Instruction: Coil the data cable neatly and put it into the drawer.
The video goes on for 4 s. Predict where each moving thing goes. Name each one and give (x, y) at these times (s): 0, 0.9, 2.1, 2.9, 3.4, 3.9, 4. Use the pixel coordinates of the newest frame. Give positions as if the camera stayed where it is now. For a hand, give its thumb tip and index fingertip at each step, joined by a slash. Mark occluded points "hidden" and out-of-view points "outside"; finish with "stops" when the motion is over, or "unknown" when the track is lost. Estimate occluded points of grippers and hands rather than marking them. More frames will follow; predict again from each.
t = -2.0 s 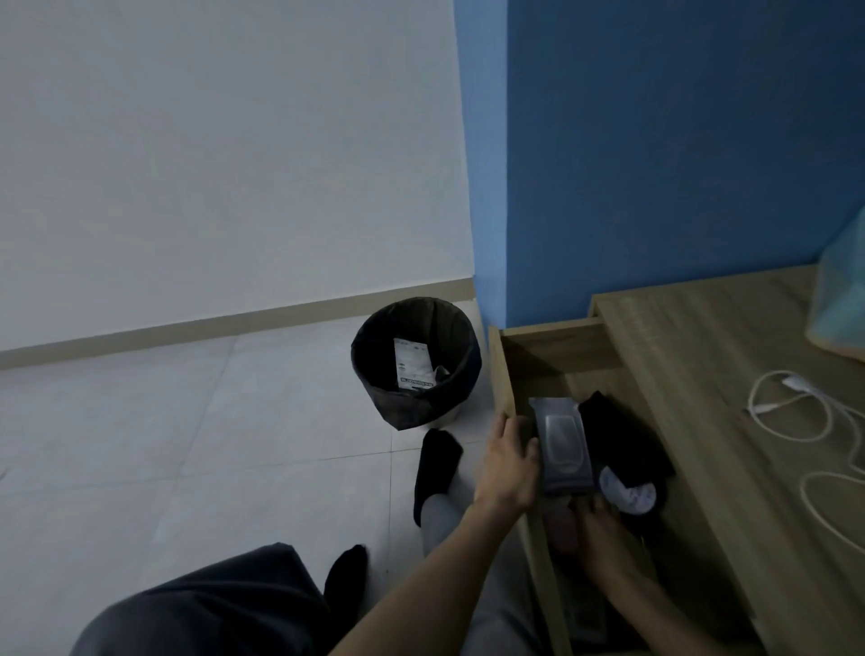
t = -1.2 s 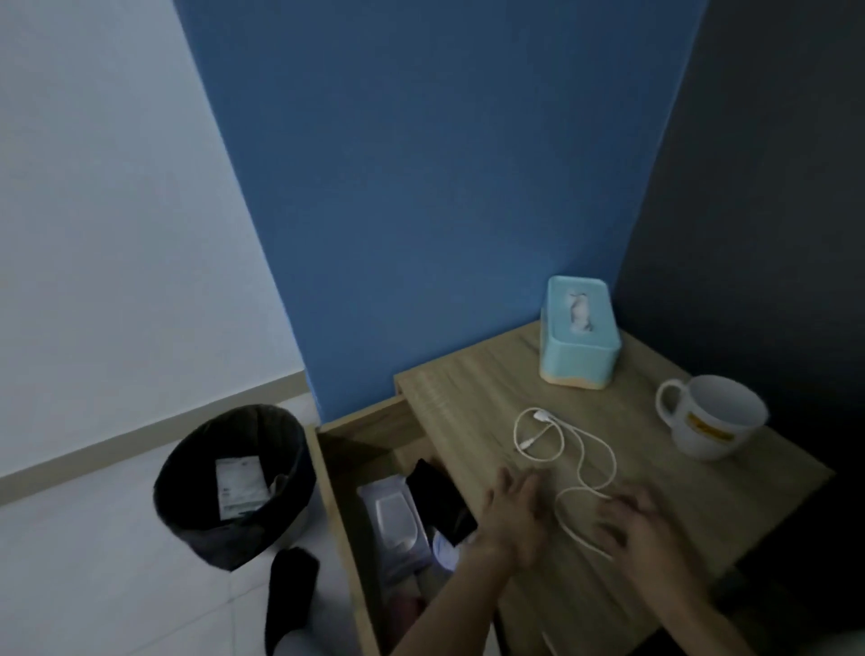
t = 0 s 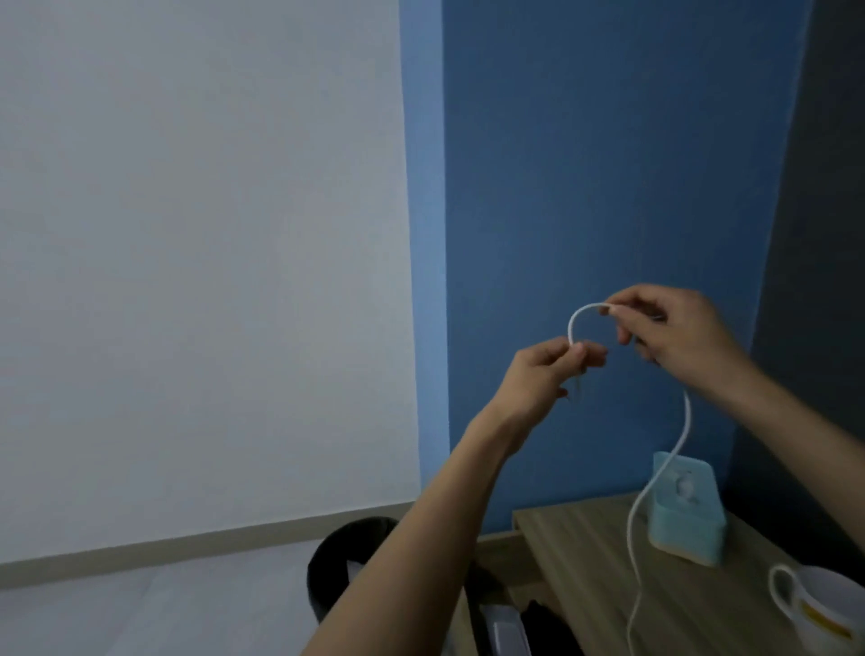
white data cable: (676, 419) (597, 323) (261, 244) (274, 260) (321, 245) (294, 242) (263, 244)
left hand: (584, 350)/(610, 355) (534, 298)/(585, 307) (212, 229)/(330, 104) (286, 136)/(374, 258) (327, 305)/(455, 208) (249, 265)/(415, 123) (237, 249)/(385, 105)
right hand: (610, 303)/(602, 313) (531, 210)/(514, 227) (228, 265)/(225, 303) (185, 212)/(242, 215) (257, 135)/(286, 149) (270, 352)/(264, 390) (233, 334)/(210, 364)

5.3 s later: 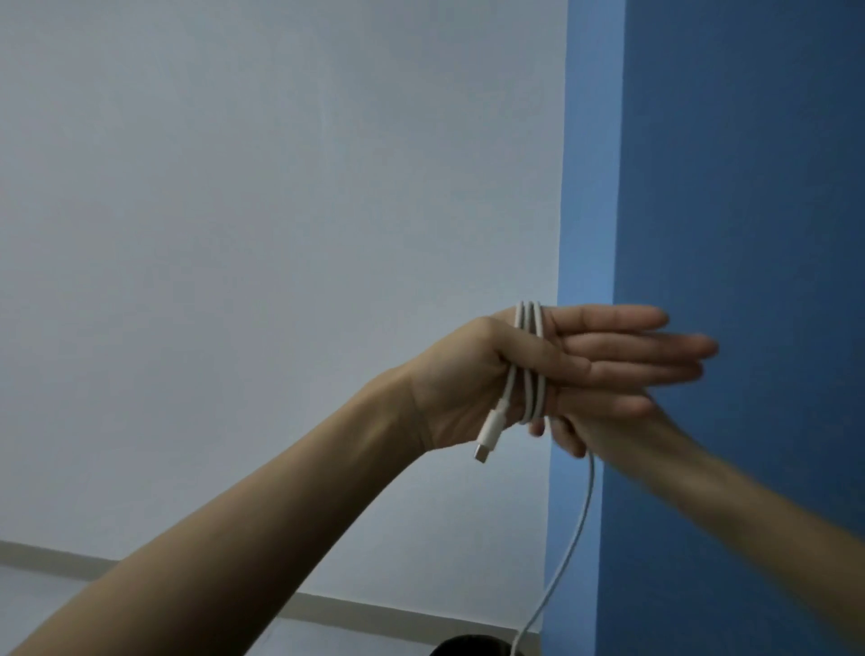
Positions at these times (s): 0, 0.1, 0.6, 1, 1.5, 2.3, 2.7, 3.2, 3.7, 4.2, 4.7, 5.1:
white data cable: (528, 376) (514, 367) (507, 389) (570, 369) (517, 338) (548, 359) (550, 395) (618, 407) (633, 373) (601, 363) (608, 382) (603, 384)
left hand: (585, 389)/(680, 340) (560, 373)/(638, 315) (561, 327)/(609, 392) (626, 409)/(703, 390) (561, 347)/(598, 313) (604, 379)/(659, 311) (610, 394)/(626, 437) (730, 427)/(680, 496) (684, 256)/(633, 444) (637, 266)/(590, 428) (586, 289)/(614, 369) (614, 407)/(603, 373)
right hand: (509, 390)/(522, 435) (497, 398)/(489, 441) (568, 364)/(585, 384) (567, 283)/(579, 314) (531, 429)/(539, 479) (545, 402)/(554, 449) (586, 430)/(629, 459) (698, 413)/(563, 361) (672, 355)/(632, 400) (627, 355)/(608, 392) (640, 315)/(632, 373) (637, 319)/(621, 375)

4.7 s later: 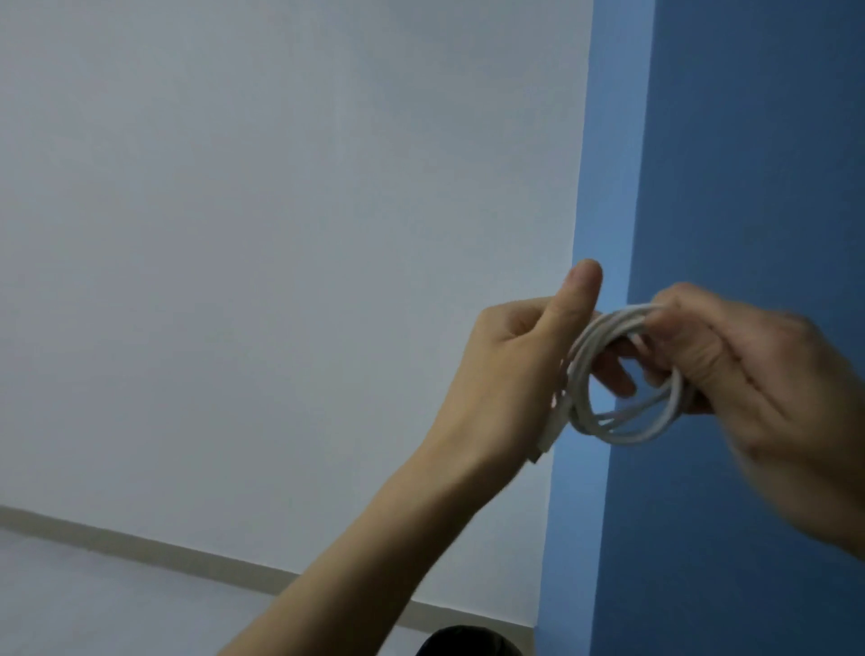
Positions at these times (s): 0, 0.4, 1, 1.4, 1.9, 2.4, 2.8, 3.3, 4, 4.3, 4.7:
white data cable: (624, 373) (619, 375) (613, 387) (643, 391) (637, 412) (633, 438) (641, 431) (634, 433) (629, 426) (625, 430) (618, 390)
left hand: (605, 274)/(631, 360) (630, 399)/(619, 364) (546, 355)/(581, 350) (613, 399)/(628, 375) (574, 377)/(591, 377) (567, 403)/(589, 409) (618, 406)/(610, 421) (624, 373)/(594, 423) (616, 397)/(630, 403) (616, 395)/(629, 409) (594, 360)/(622, 345)
right hand: (664, 301)/(650, 365) (660, 306)/(637, 368) (628, 352)/(632, 407) (682, 349)/(674, 405) (652, 379)/(666, 435) (647, 401)/(657, 450) (658, 387)/(665, 431) (636, 390)/(645, 415) (673, 364)/(668, 377) (679, 358)/(682, 381) (770, 475)/(665, 437)

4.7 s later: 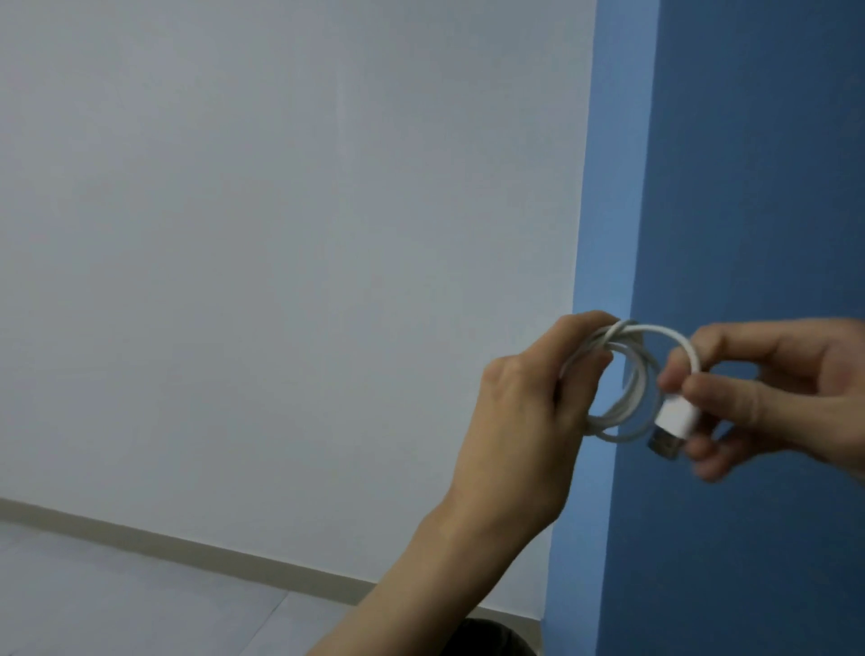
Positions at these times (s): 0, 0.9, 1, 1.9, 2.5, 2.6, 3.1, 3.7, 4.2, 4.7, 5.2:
white data cable: (624, 379) (654, 384) (656, 391) (600, 372) (611, 381) (616, 384) (622, 395) (591, 394) (580, 406) (621, 391) (601, 404)
left hand: (600, 349)/(628, 333) (633, 350)/(673, 342) (636, 356)/(670, 351) (568, 339)/(590, 333) (579, 344)/(601, 342) (580, 348)/(605, 347) (602, 354)/(622, 355) (581, 360)/(605, 373) (569, 362)/(578, 389) (521, 387)/(568, 381) (588, 393)/(607, 372)
right hand: (782, 461)/(672, 425) (621, 412)/(632, 352) (622, 402)/(607, 384) (763, 512)/(625, 441) (791, 388)/(655, 393) (730, 434)/(640, 392) (658, 372)/(594, 384) (655, 405)/(578, 381) (692, 442)/(601, 453) (698, 372)/(646, 421) (607, 385)/(642, 462)

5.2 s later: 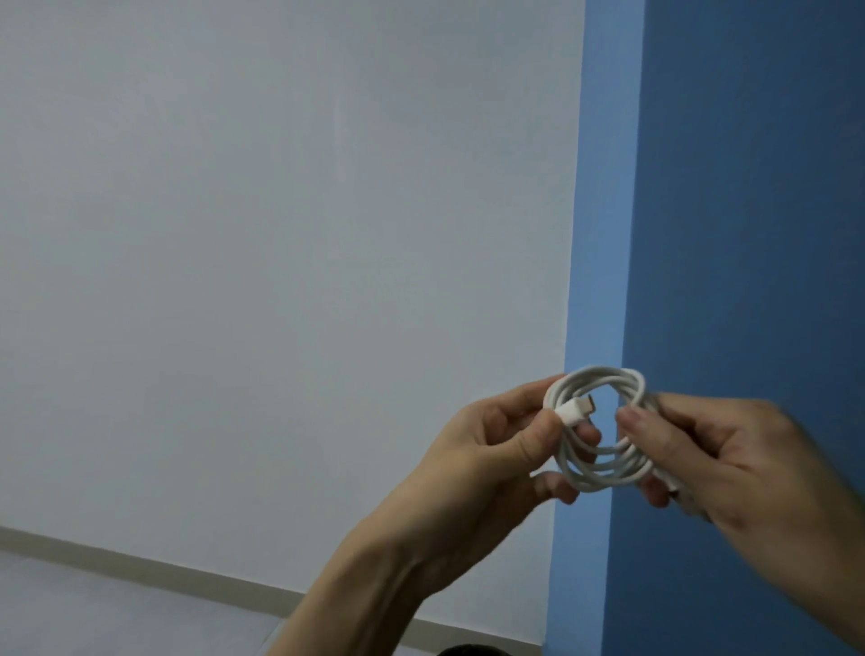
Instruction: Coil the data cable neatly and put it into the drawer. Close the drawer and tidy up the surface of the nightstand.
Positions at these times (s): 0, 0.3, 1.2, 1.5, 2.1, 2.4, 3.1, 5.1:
white data cable: (597, 427) (590, 439) (577, 429) (605, 424) (698, 567) outside outside hidden
left hand: (584, 417)/(603, 395) (587, 442)/(594, 424) (524, 398)/(527, 424) (578, 382)/(610, 408) (654, 546)/(704, 559) outside outside outside
right hand: (603, 410)/(639, 486) (625, 435)/(633, 489) (630, 497)/(545, 460) (690, 472)/(598, 417) (792, 625)/(701, 552) outside outside outside

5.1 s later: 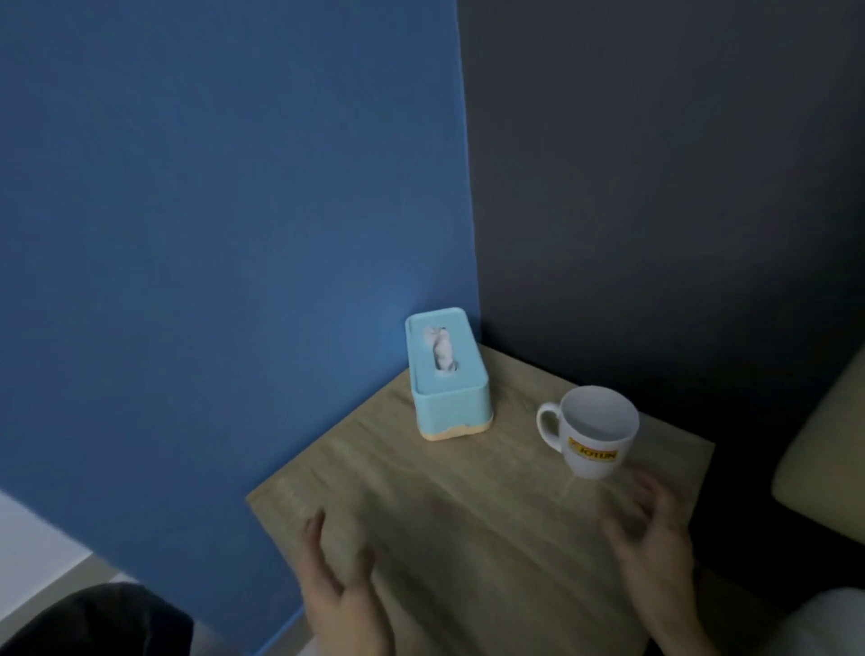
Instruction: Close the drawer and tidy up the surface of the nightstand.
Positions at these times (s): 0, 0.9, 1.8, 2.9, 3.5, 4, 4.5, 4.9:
light blue tissue box: (447, 372) (462, 366) (481, 346) (480, 339) (480, 339) (480, 339) (480, 339) hidden
white mug with yellow label: (593, 431) (593, 411) (570, 385) (569, 388) (569, 388) (569, 388) hidden hidden
left hand: (361, 510)/(314, 460) (475, 386)/(486, 367) (499, 372)/(521, 337) (456, 645)/(447, 567) (465, 646)/(453, 586) (218, 506)/(283, 513) unknown
right hand: (593, 507)/(635, 467) (549, 447)/(609, 406) (538, 416)/(599, 378) (488, 640)/(533, 591) (503, 644)/(532, 587) (316, 504)/(336, 534) unknown

